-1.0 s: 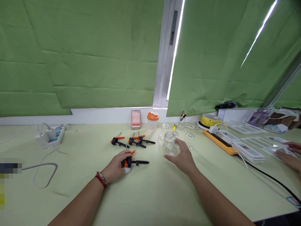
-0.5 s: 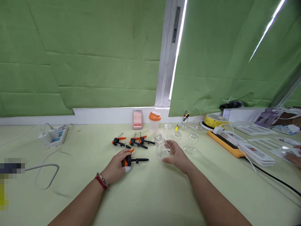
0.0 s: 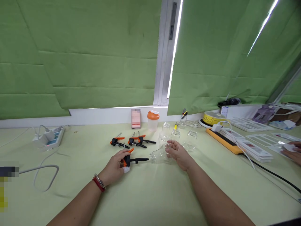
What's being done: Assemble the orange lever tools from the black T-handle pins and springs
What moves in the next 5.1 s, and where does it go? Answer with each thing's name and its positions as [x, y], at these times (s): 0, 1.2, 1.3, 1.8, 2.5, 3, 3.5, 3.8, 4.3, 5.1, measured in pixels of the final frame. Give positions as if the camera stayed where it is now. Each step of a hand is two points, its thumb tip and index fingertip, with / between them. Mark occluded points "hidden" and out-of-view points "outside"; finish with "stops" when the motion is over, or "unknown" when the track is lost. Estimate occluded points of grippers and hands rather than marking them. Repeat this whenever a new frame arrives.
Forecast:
black and orange pump spout: [131, 160] [136, 162] [136, 162] [136, 161] [135, 162] [137, 163] [135, 161] [135, 163] [136, 160] [134, 160]
clear glass bottle: [161, 154] [151, 160] [150, 160] [150, 160] [149, 160] [150, 164] [148, 163] [148, 163] [149, 161] [146, 161]
left hand: [128, 167]/[132, 155] [135, 170]/[137, 156] [135, 170]/[137, 156] [136, 169]/[138, 156] [135, 169]/[138, 155] [136, 170]/[140, 156] [134, 158]/[134, 153] [134, 153]/[136, 161] [136, 148]/[138, 159] [134, 149]/[133, 156]
right hand: [166, 149]/[168, 142] [158, 150]/[157, 151] [158, 151]/[157, 151] [158, 151]/[157, 151] [156, 154]/[156, 150] [157, 150]/[155, 156] [155, 152]/[154, 155] [154, 155]/[154, 152] [155, 154]/[154, 151] [154, 162]/[154, 149]

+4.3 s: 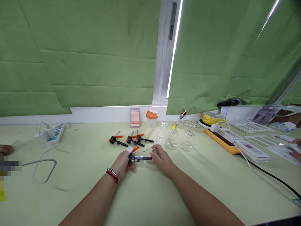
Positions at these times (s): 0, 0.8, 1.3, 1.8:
right hand: [152, 152]/[152, 149] [151, 159]/[151, 147] [151, 159]/[150, 150] [154, 151]/[150, 154]

